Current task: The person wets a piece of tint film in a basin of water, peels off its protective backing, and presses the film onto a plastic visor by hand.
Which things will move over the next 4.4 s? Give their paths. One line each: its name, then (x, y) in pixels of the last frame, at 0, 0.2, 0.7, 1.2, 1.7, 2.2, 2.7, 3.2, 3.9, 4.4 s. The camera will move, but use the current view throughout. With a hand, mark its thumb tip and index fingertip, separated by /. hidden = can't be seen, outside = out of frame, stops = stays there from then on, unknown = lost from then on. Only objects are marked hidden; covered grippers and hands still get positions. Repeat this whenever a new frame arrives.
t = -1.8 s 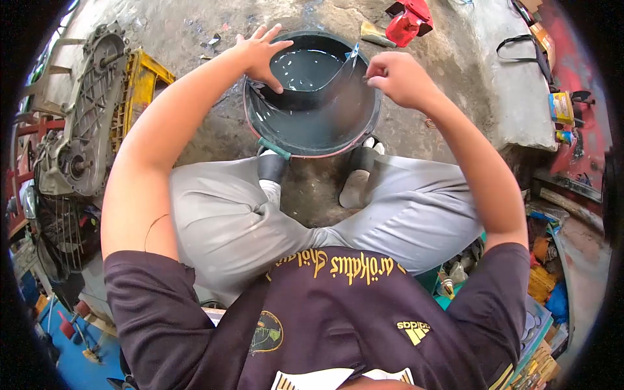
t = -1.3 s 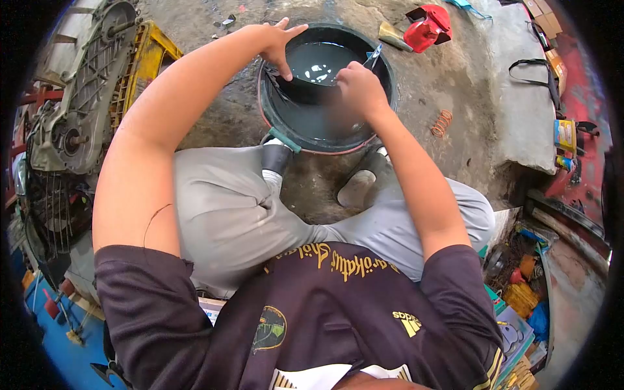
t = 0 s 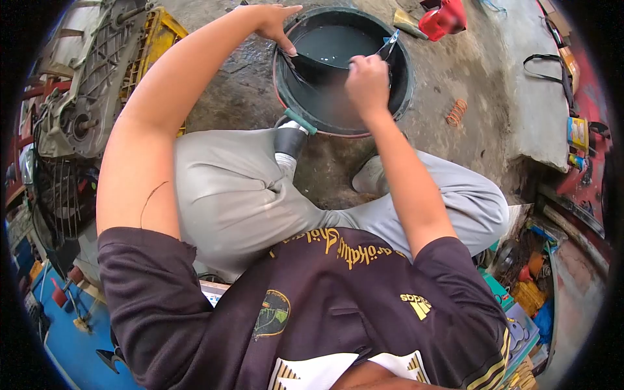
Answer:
black plastic visor: (331, 73) (326, 74) (331, 74) (327, 73) (301, 63) stops
left hand: (285, 53)/(301, 5) (287, 52)/(299, 6) (294, 57)/(290, 17) (297, 58)/(281, 37) (281, 47)/(274, 36) (281, 48)/(278, 42) (284, 48)/(270, 40) (284, 45)/(274, 37) stops
right hand: (353, 65)/(353, 60) (337, 66)/(339, 62) (350, 65)/(352, 64) (339, 63)/(340, 62) (305, 53)/(306, 51) (287, 40)/(287, 38) (291, 40)/(290, 41) (291, 39)/(289, 40) stops

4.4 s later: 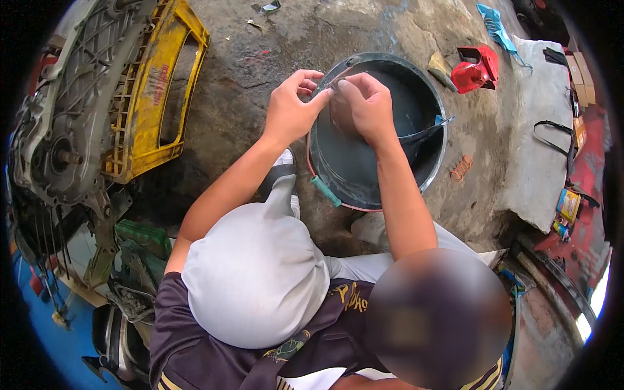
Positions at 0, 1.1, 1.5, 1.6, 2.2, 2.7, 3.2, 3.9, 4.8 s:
left hand: (331, 93)/(319, 78) (329, 95)/(278, 49) (329, 94)/(272, 51) (329, 94)/(273, 49) (330, 92)/(281, 50) stops

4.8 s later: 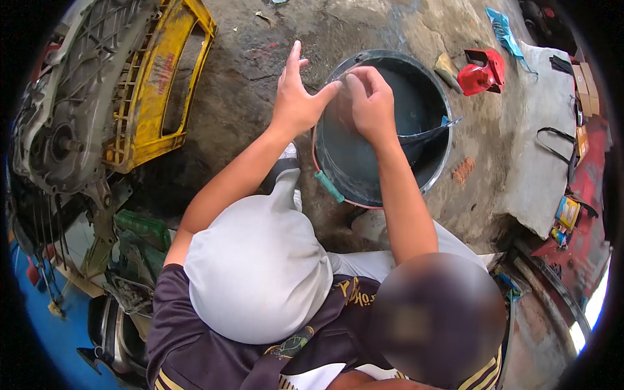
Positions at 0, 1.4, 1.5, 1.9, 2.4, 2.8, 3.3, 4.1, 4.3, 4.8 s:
black plastic visor: (346, 115) (344, 116) (343, 116) (403, 138) (404, 139) (405, 139) (394, 142) (406, 138) (399, 139) (397, 137)
left hand: (340, 88)/(294, 44) (339, 88)/(296, 46) (339, 88)/(296, 46) (339, 88)/(297, 46) (340, 89)/(296, 47) (339, 88)/(297, 47) (344, 92)/(339, 44) (363, 161)/(396, 149) (362, 160)/(396, 148) (365, 156)/(396, 146)
right hand: (349, 78)/(347, 77) (351, 82)/(351, 79) (350, 80)/(349, 77) (349, 79)/(349, 77) (351, 83)/(350, 80) (351, 81)/(351, 79) (444, 109)/(445, 101) (431, 141)/(432, 133) (425, 143)/(424, 137) (419, 137)/(420, 134)

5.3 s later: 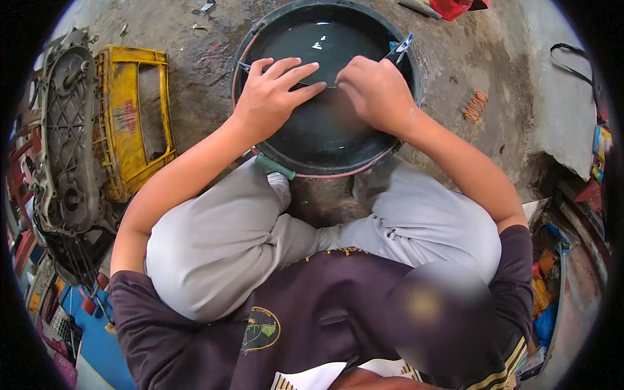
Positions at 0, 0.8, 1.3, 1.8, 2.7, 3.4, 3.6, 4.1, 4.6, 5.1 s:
right hand: (344, 87)/(344, 81) (347, 85)/(344, 79) (346, 84)/(346, 80) (348, 84)/(347, 81) (348, 80)/(346, 77) (354, 76)/(353, 70) (346, 83)/(345, 77) stops

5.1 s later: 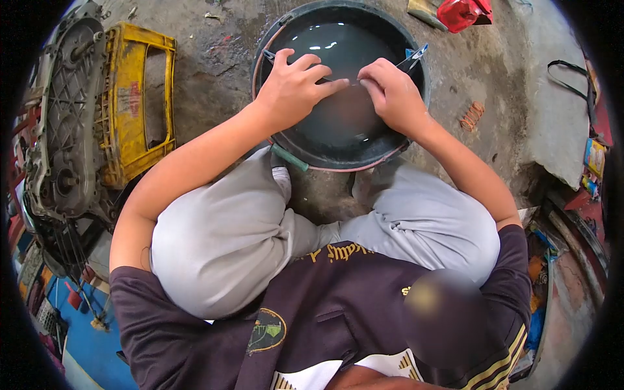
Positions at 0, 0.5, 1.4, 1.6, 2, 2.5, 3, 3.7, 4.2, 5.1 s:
black plastic visor: (350, 86) (350, 86) (350, 86) (350, 86) (352, 86) (366, 89) (358, 91) (408, 99) (387, 74) (416, 137)
small dark folded scrap of sheet: hidden hidden hidden hidden hidden (466, 115) (465, 237) (507, 238) (536, 172) (548, 167)
right hand: (366, 81)/(365, 77) (365, 86)/(363, 81) (366, 83)/(365, 79) (365, 87)/(363, 83) (370, 93)/(368, 89) (474, 122)/(471, 107) (472, 241)/(472, 235) (509, 242)/(512, 234) (529, 189)/(543, 165) (544, 171)/(553, 164)

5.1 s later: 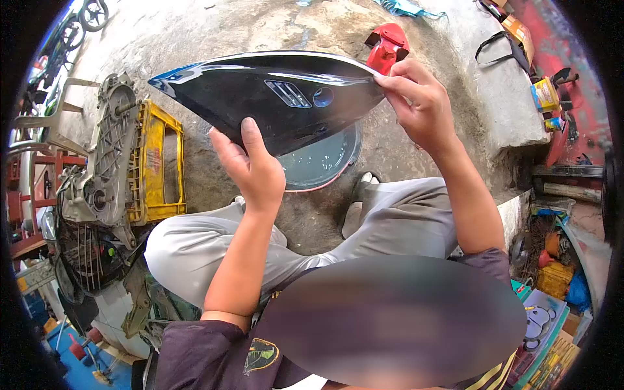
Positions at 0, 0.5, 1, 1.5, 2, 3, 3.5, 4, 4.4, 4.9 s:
black plastic visor: (283, 99) (291, 104) (302, 104) (310, 122) (314, 136) (303, 140) (305, 140) stops
small dark folded scrap of sheet: (380, 84) (362, 88) (371, 83) (384, 94) (369, 96) (338, 143) hidden hidden hidden hidden
left hand: (246, 119)/(234, 109) (270, 126)/(255, 116) (276, 120)/(264, 111) (284, 104)/(271, 100) (299, 112)/(276, 88) (265, 160)/(307, 122) stops
right hand: (384, 89)/(378, 79) (371, 97)/(363, 89) (378, 91)/(373, 81) (386, 104)/(381, 90) (377, 104)/(375, 93) (342, 148)/(340, 144) (345, 168)/(347, 168) (342, 169)/(344, 171) (336, 168)/(337, 170) (331, 165)/(331, 166)

